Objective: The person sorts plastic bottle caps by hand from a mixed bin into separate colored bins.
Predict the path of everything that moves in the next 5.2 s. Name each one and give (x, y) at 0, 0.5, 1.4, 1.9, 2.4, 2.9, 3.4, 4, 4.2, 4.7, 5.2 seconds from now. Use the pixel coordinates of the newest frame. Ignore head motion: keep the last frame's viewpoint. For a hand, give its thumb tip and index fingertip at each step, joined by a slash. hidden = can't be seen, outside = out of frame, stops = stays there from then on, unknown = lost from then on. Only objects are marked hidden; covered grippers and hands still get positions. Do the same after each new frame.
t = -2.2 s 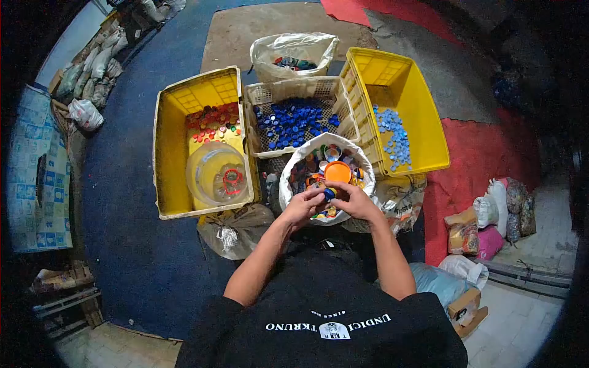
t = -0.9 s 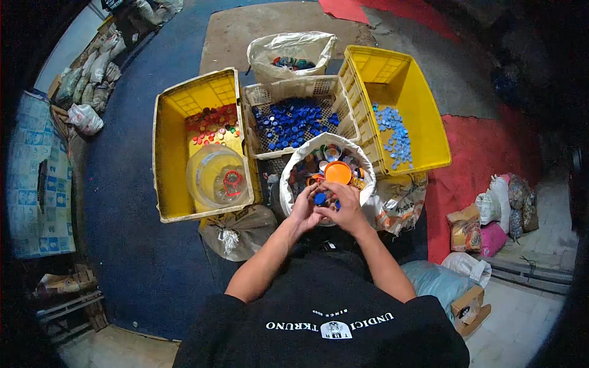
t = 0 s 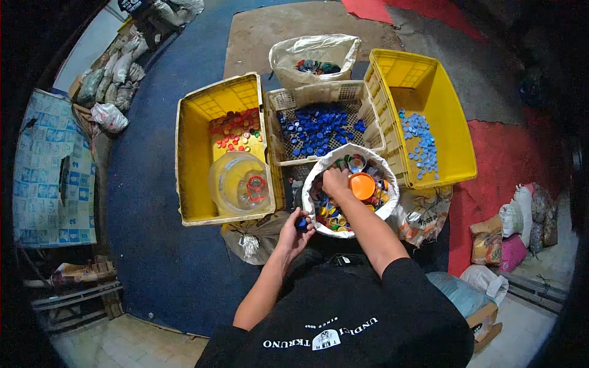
handful of dark blue caps: (302, 224) (323, 214) hidden hidden hidden hidden hidden hidden hidden hidden hidden
handful of gold caps: hidden hidden hidden hidden hidden hidden hidden (370, 217) (364, 216) (349, 214) (334, 212)
left hand: (298, 208)/(306, 213) (312, 201)/(325, 201) (333, 243)/(337, 226) (329, 222)/(326, 226) (329, 221)/(329, 222) (334, 226)/(332, 212) (326, 222)/(326, 217) (325, 218)/(323, 218) (323, 214)/(321, 204) (325, 223)/(324, 217) (327, 221)/(326, 213)
right hand: (328, 184)/(329, 179) (327, 221)/(330, 207) (349, 215)/(349, 202) (353, 208)/(355, 202) (370, 201)/(365, 199) (356, 229)/(354, 224) (360, 207)/(358, 210) (376, 198)/(368, 207) (356, 201)/(352, 211) (334, 219)/(337, 218) (336, 216)/(339, 209)

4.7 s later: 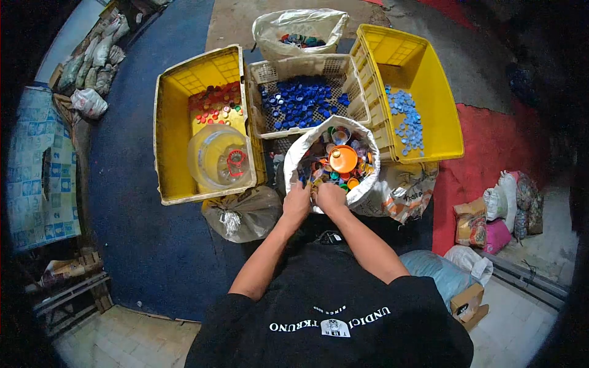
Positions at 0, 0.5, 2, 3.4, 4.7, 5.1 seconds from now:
handful of gold caps: (334, 186) (318, 184) (290, 182) hidden hidden hidden
left hand: (309, 195)/(307, 189) (311, 193)/(309, 186) (278, 168)/(294, 166) (326, 220)/(327, 209) (321, 221)/(326, 218) (325, 204)/(326, 192)
right hand: (317, 192)/(321, 191) (320, 188)/(323, 182) (291, 189)/(291, 176) (349, 200)/(347, 193) (329, 203)/(325, 199) (345, 184)/(350, 177)

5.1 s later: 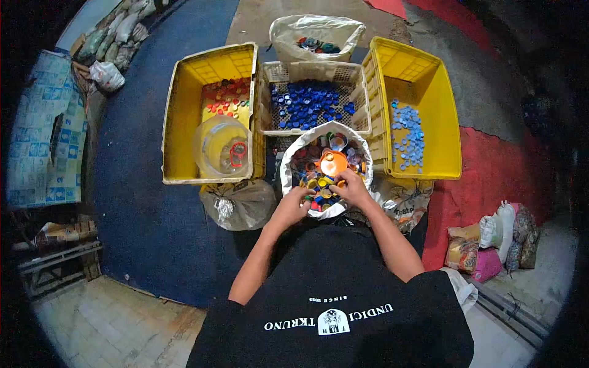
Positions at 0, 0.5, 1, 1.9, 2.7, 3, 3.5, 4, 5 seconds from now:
large orange lid: (333, 164) (333, 164) (333, 164) (333, 164) (333, 164) (333, 164) (341, 161) (311, 180) (319, 196)
dark blue bottle cap: hidden (330, 173) (346, 177) (342, 179) (338, 161) hidden hidden hidden hidden
left hand: (310, 203)/(313, 193) (327, 177)/(328, 169) (314, 163)/(314, 153) (297, 179)/(294, 177) (320, 149)/(327, 153) (290, 115)/(294, 111) (312, 188)/(312, 181) (312, 187)/(312, 177) (308, 173)/(318, 162)
right hand: (332, 188)/(338, 182) (330, 187)/(335, 183) (354, 167)/(345, 164) (343, 179)/(347, 179) (344, 147)/(334, 146) (355, 122)/(352, 117) (332, 176)/(336, 168) (333, 176)/(332, 169) (311, 199)/(313, 193)

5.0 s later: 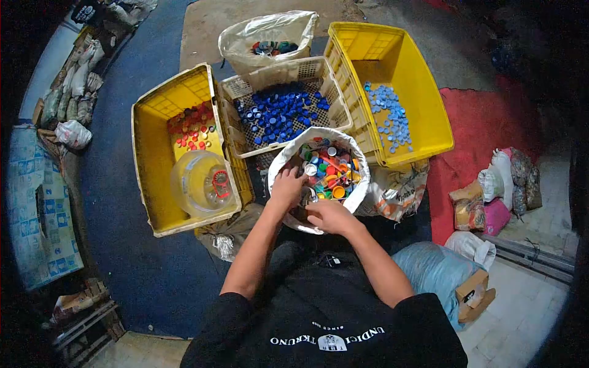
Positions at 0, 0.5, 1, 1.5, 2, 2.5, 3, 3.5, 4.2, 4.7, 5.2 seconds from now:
silvery round lid: hidden (299, 200) (306, 191) (304, 186) (210, 169) stops
left hand: (299, 189)/(307, 174) (289, 197)/(287, 191) (310, 195)/(308, 185) (279, 193)/(275, 190) (193, 207)/(191, 205) (308, 217)/(306, 210) (308, 225)/(293, 231) (307, 210)/(299, 211) (304, 181)/(308, 173) (306, 187)/(305, 175) (300, 186)/(298, 186)
right hand: (311, 218)/(311, 211) (314, 189)/(316, 181) (327, 197)/(326, 180) (302, 186)/(301, 181) (239, 189)/(241, 175) (326, 185)/(328, 175) (334, 173)/(332, 156) (320, 189)/(319, 183) (333, 172)/(329, 172) (316, 168)/(319, 165) (326, 182)/(323, 183)

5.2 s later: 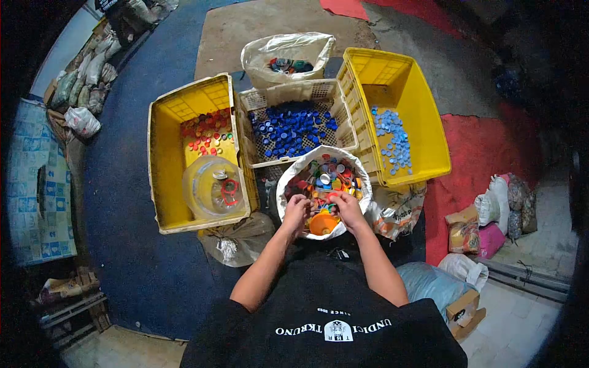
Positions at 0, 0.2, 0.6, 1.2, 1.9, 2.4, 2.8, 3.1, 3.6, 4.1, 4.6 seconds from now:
red bottle cap: (332, 197) (332, 196) (337, 196) (249, 158) hidden hidden hidden hidden hidden hidden hidden
handful of orange caps: hidden hidden hidden hidden hidden hidden hidden hidden hidden (320, 188) (348, 184)
left hand: (308, 198)/(306, 198) (307, 194)/(308, 191) (311, 189)/(312, 181) (237, 164)/(243, 162) (265, 210)/(270, 206) (295, 235)/(297, 232) (297, 236)/(299, 233) (303, 225)/(300, 224) (285, 206)/(281, 205) (287, 193)/(287, 186) (301, 196)/(295, 191)
right hand: (332, 197)/(329, 197) (333, 195)/(330, 196) (341, 193)/(335, 197) (249, 158)/(253, 160) (323, 190)/(323, 188) (309, 199)/(307, 192) (321, 199)/(316, 195) (338, 198)/(338, 191) (314, 193)/(315, 189) (319, 193)/(322, 184) (350, 177)/(345, 176)

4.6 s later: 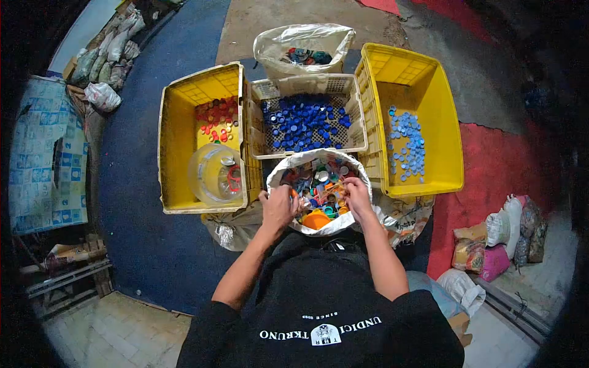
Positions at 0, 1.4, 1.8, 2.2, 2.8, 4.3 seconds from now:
handful of orange caps: (346, 190) (266, 185) hidden hidden hidden hidden
left hand: (294, 197)/(289, 190) (241, 189)/(248, 192) (210, 178)/(216, 170) (281, 222)/(288, 212) (286, 242)/(287, 238) (300, 218)/(300, 216)
right hand: (349, 182)/(345, 180) (265, 168)/(259, 175) (276, 169)/(280, 162) (293, 211)/(292, 202) (314, 202)/(312, 197) (331, 195)/(337, 194)

